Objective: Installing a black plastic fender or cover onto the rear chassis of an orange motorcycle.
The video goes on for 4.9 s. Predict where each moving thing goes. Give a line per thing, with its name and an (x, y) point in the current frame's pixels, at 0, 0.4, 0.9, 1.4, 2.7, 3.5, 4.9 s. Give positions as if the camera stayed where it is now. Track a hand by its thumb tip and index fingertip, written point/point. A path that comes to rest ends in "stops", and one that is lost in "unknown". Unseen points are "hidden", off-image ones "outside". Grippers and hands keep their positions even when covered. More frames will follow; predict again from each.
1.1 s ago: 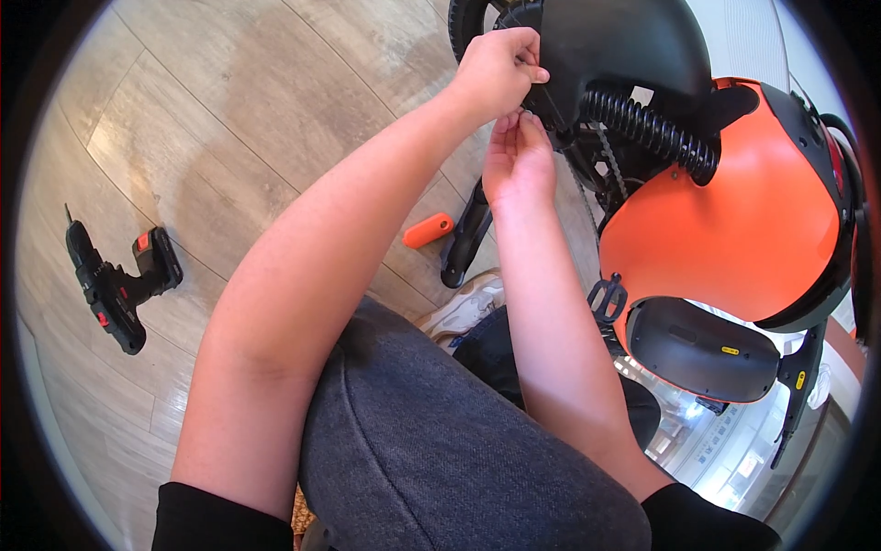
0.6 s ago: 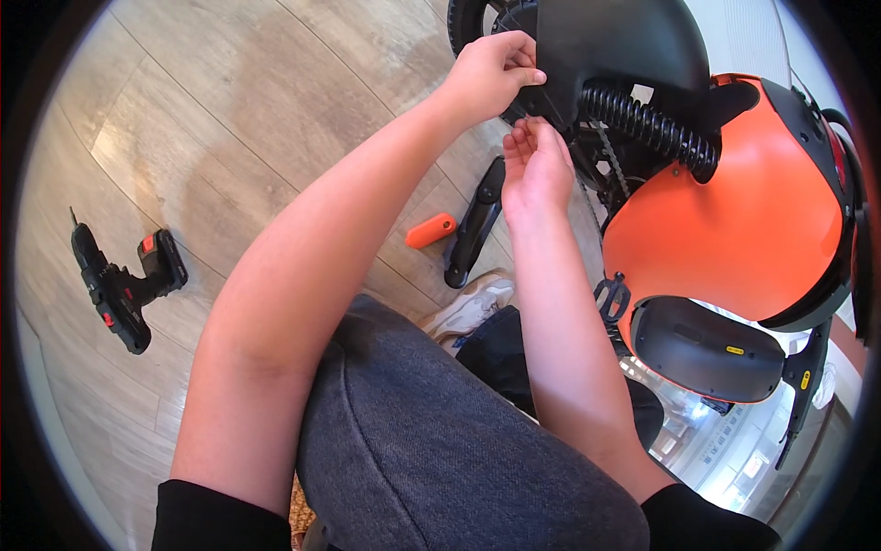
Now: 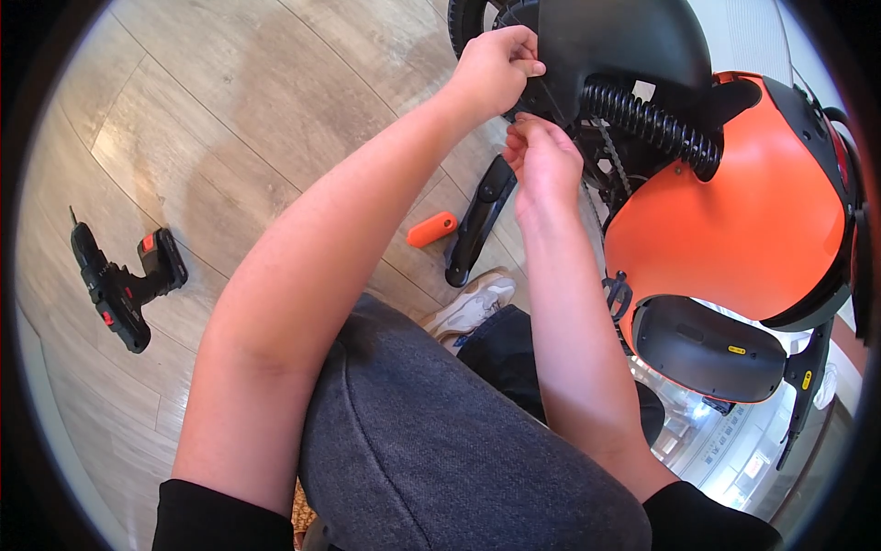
small silver screw: (518, 116) (538, 101) (535, 105) (534, 101) (520, 108) (515, 102) (522, 100)
left hand: (538, 69)/(529, 63) (541, 69)/(532, 62) (541, 71)/(533, 60) (540, 71)/(534, 59) (512, 105)/(511, 98) (509, 85)/(508, 71) (515, 86)/(513, 75)
right hand: (523, 119)/(522, 116) (534, 105)/(537, 104) (531, 109)/(534, 109) (531, 106)/(536, 105) (519, 110)/(517, 108) (518, 105)/(513, 105) (518, 101)/(514, 96)

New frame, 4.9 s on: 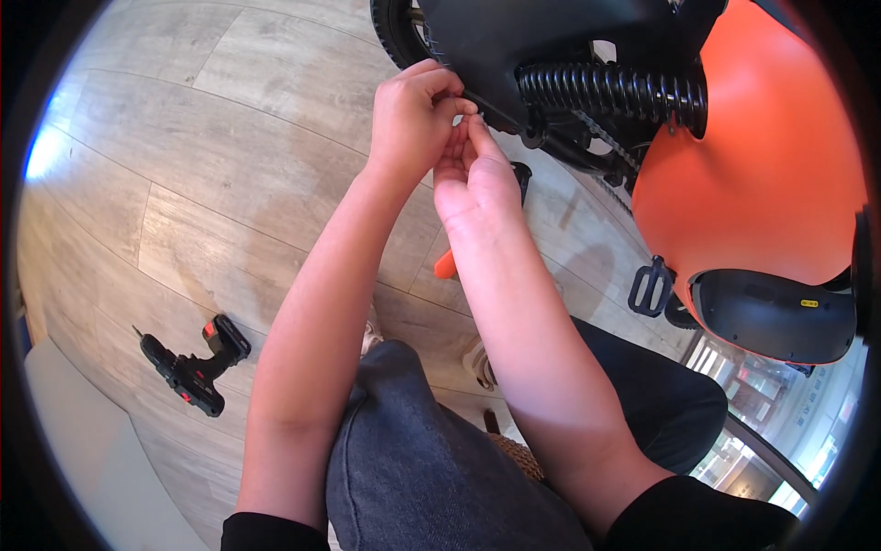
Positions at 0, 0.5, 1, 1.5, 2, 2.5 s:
left hand: (462, 104)/(454, 94) (459, 102)/(456, 91) (465, 102)/(457, 90) (459, 103)/(456, 91) (443, 108)/(444, 85) (199, 379)/(148, 381)
right hand: (475, 115)/(470, 112) (481, 114)/(472, 109) (486, 117)/(474, 109) (473, 121)/(464, 112) (458, 128)/(454, 121) (538, 282)/(528, 275)

